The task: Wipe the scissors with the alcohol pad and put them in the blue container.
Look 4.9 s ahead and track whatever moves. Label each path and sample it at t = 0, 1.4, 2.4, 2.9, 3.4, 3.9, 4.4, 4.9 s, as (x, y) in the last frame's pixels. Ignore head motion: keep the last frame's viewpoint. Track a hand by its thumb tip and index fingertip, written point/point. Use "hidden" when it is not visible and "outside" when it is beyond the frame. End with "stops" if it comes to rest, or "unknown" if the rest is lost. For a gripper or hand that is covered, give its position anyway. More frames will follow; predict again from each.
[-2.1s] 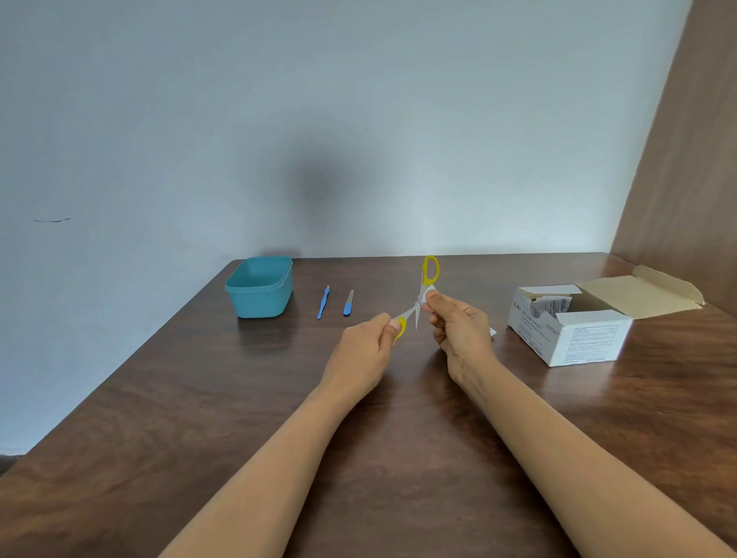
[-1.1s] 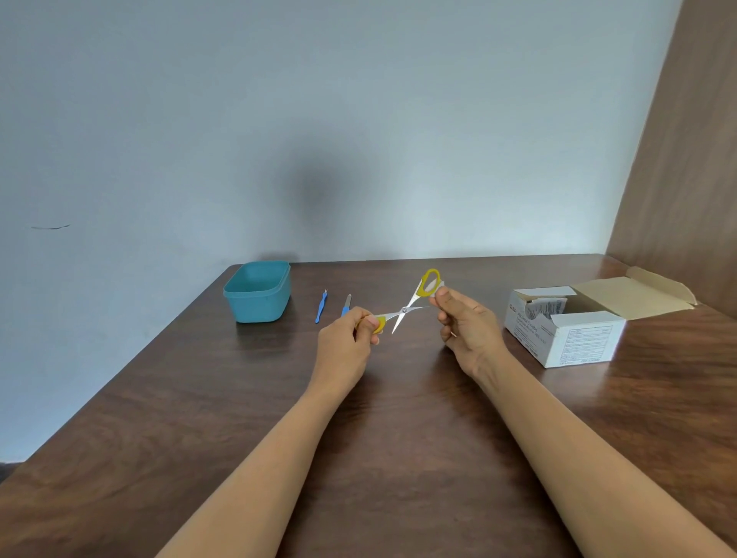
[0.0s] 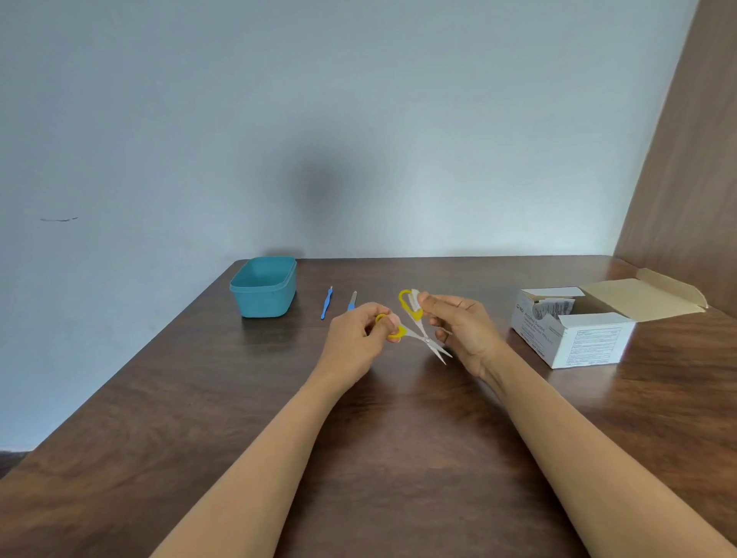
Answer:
yellow-handled scissors: (419, 331) (374, 314) (378, 319) (396, 329) (395, 330) (402, 327) (411, 325) (388, 314)
white alcohol pad: (415, 299) (395, 342) (394, 343) (394, 322) (392, 327) (399, 314) (426, 296) (431, 292)
left hand: (393, 314)/(398, 323) (345, 288)/(355, 301) (353, 294)/(364, 309) (371, 302)/(377, 322) (370, 306)/(379, 325) (379, 305)/(382, 325) (374, 302)/(379, 316) (350, 292)/(357, 302)
right hand: (416, 299)/(415, 304) (393, 340)/(398, 345) (392, 338)/(393, 343) (392, 316)/(392, 324) (391, 320)/(390, 327) (397, 312)/(391, 316) (422, 294)/(419, 300) (427, 287)/(423, 305)

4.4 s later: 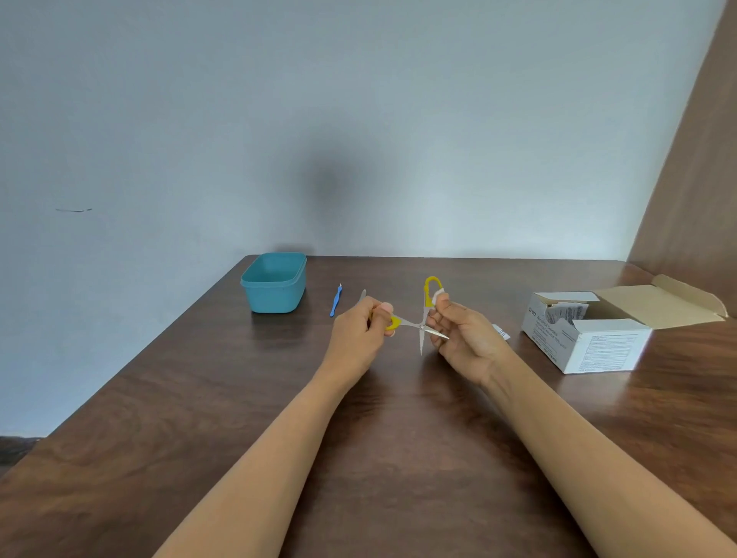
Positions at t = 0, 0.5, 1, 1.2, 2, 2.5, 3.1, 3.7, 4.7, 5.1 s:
yellow-handled scissors: (421, 326) (399, 314) (386, 311) (383, 312) (381, 317) (379, 314) (387, 328) (382, 326) (395, 295) (423, 273)
white alcohol pad: (438, 297) (443, 293) (437, 313) (433, 323) (427, 346) (426, 341) (415, 352) (413, 351) (413, 335) (422, 311)
left hand: (385, 301)/(390, 315) (361, 290)/(368, 301) (349, 282)/(356, 287) (345, 279)/(353, 284) (348, 278)/(358, 289) (345, 274)/(358, 285) (361, 278)/(369, 294) (356, 275)/(365, 293) (349, 267)/(353, 271) (409, 311)/(416, 336)
right hand: (434, 294)/(430, 300) (439, 288)/(434, 306) (436, 308)/(428, 322) (430, 321)/(426, 332) (429, 346)/(421, 342) (426, 340)/(418, 334) (407, 349)/(403, 342) (408, 349)/(407, 343) (409, 328)/(438, 320) (424, 302)/(456, 311)

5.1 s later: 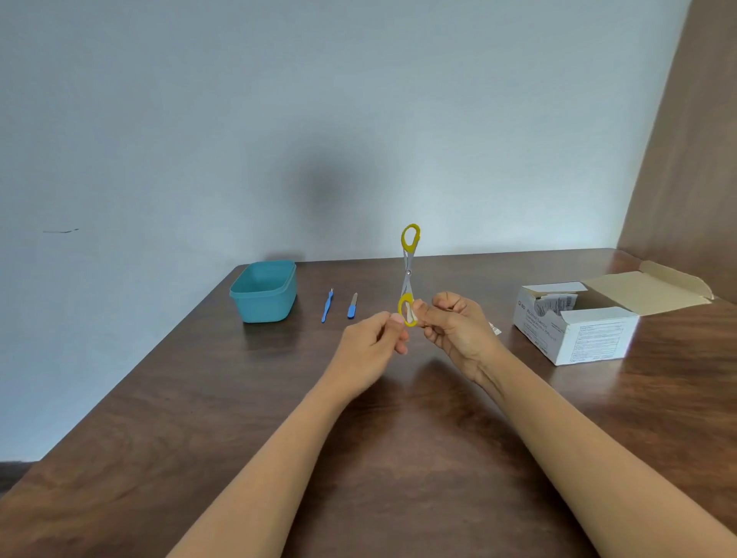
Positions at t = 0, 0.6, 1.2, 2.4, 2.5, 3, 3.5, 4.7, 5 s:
yellow-handled scissors: (409, 274) (385, 275) (389, 285) (418, 300) (414, 299) (416, 302) (421, 309) stops
white alcohol pad: (410, 312) (390, 321) (390, 326) (410, 310) (406, 310) (412, 307) (422, 301) (431, 296) (421, 302)
left hand: (397, 313)/(406, 337) (377, 307)/(391, 334) (377, 318)/(385, 349) (402, 324)/(389, 358) (400, 323)/(386, 356) (403, 327)/(390, 359) (407, 333)/(388, 365) (408, 331)/(385, 359) (406, 333)/(385, 360)
right hand: (412, 302)/(444, 310) (387, 322)/(405, 316) (385, 327)/(403, 321) (409, 306)/(434, 313) (406, 309)/(431, 315) (413, 305)/(438, 314) (424, 299)/(452, 311) (434, 292)/(464, 305) (424, 300)/(451, 313)

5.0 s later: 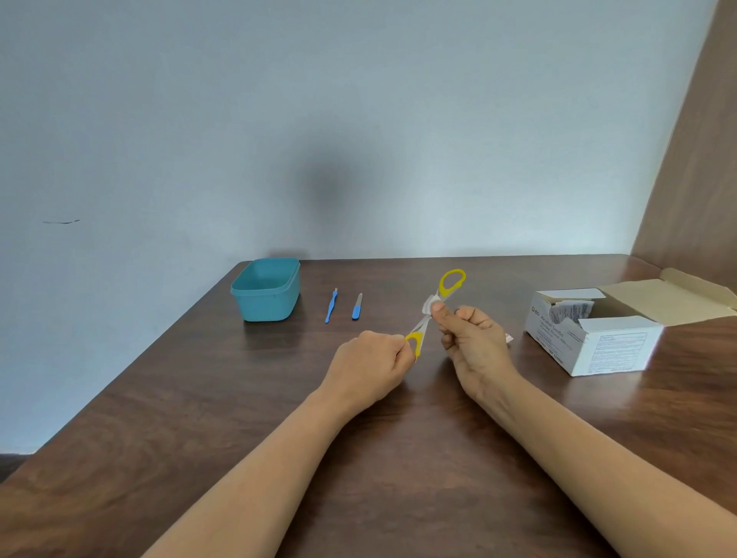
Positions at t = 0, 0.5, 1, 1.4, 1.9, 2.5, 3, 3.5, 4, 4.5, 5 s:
yellow-handled scissors: (431, 312) (434, 317) (437, 318) (431, 313) (400, 295) (394, 306) (406, 310) (413, 317) (409, 313) (405, 302) (396, 303)
white alcohol pad: (431, 305) (440, 303) (468, 283) (469, 280) (445, 291) (410, 329) (419, 328) (417, 322) (417, 329) (419, 313) (401, 316)
left hand: (414, 337)/(391, 365) (417, 339)/(390, 365) (419, 340)/(395, 365) (411, 334)/(395, 369) (388, 323)/(390, 358) (380, 325)/(384, 352) (389, 323)/(380, 353) (393, 321)/(382, 345) (392, 319)/(382, 347) (386, 315)/(385, 348) (388, 320)/(398, 342)
right hand: (433, 303)/(463, 317) (443, 302)/(471, 318) (470, 281)/(492, 294) (467, 281)/(496, 294) (444, 292)/(475, 298) (410, 326)/(450, 322) (418, 319)/(465, 320) (417, 314)/(465, 319) (416, 321)/(466, 323) (419, 310)/(433, 314) (405, 319)/(447, 323)

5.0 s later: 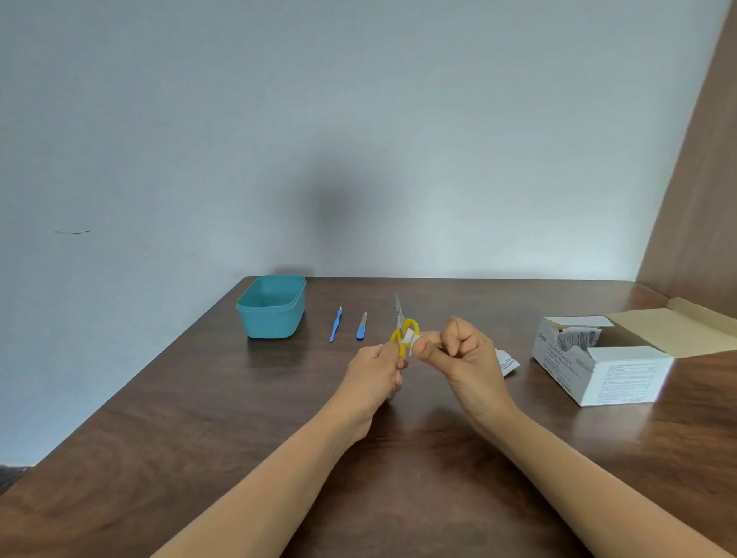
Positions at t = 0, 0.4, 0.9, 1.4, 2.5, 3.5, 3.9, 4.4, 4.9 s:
yellow-handled scissors: (403, 326) (400, 325) (407, 317) (421, 333) (426, 343) (403, 326) (397, 336) (399, 326) (411, 329)
white alcohol pad: (409, 339) (409, 341) (420, 341) (426, 348) (427, 339) (410, 341) (410, 343) (410, 346) (423, 344)
left hand: (395, 342)/(404, 365) (395, 342)/(404, 368) (387, 329)/(379, 361) (405, 335)/(386, 359) (410, 340)/(393, 367) (392, 339)/(410, 361) (401, 336)/(408, 362) (386, 335)/(397, 356) (392, 333)/(395, 349)
right hand: (412, 343)/(455, 348) (412, 343)/(452, 348) (423, 338)/(444, 349) (424, 343)/(467, 341) (431, 328)/(465, 336) (413, 336)/(452, 340) (411, 359)/(429, 353) (416, 343)/(447, 338) (423, 338)/(452, 338)

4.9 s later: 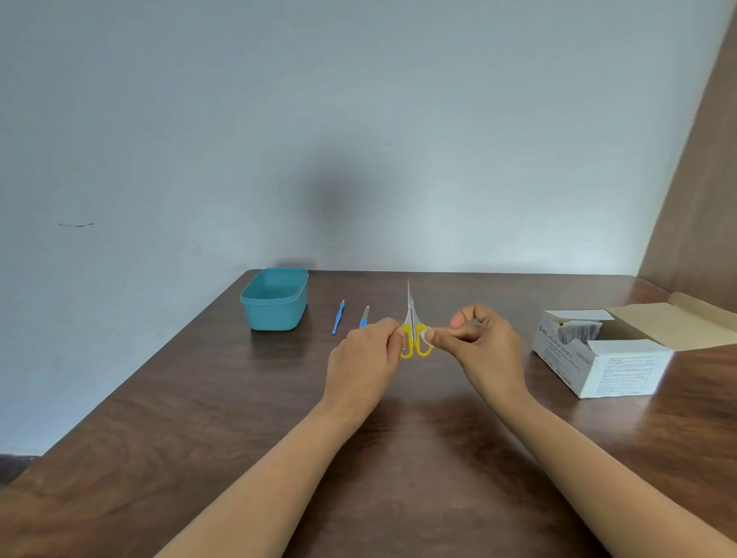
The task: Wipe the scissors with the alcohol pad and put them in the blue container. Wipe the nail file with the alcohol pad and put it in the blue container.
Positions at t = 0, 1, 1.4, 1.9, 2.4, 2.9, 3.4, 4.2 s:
yellow-handled scissors: (412, 322) (398, 313) (339, 287) (270, 281) (276, 297) hidden hidden hidden
white alcohol pad: (425, 336) (409, 355) (412, 341) (397, 314) (395, 315) (395, 315) (408, 308) hidden
blue-handled metal nail file: (365, 318) (365, 318) (365, 318) (365, 318) (365, 318) (365, 318) (372, 324) (383, 335)
left hand: (394, 325)/(397, 341) (380, 322)/(392, 340) (314, 291)/(324, 304) (242, 267)/(247, 266) (255, 273)/(261, 272) (261, 280)/(267, 281) (369, 291)/(354, 296) (355, 330)/(355, 325)
right hand: (424, 330)/(454, 331) (407, 352)/(430, 346) (413, 338)/(431, 335) (395, 308)/(414, 311) (394, 309)/(411, 311) (394, 308)/(410, 310) (409, 307)/(410, 299) (412, 306)/(419, 307)

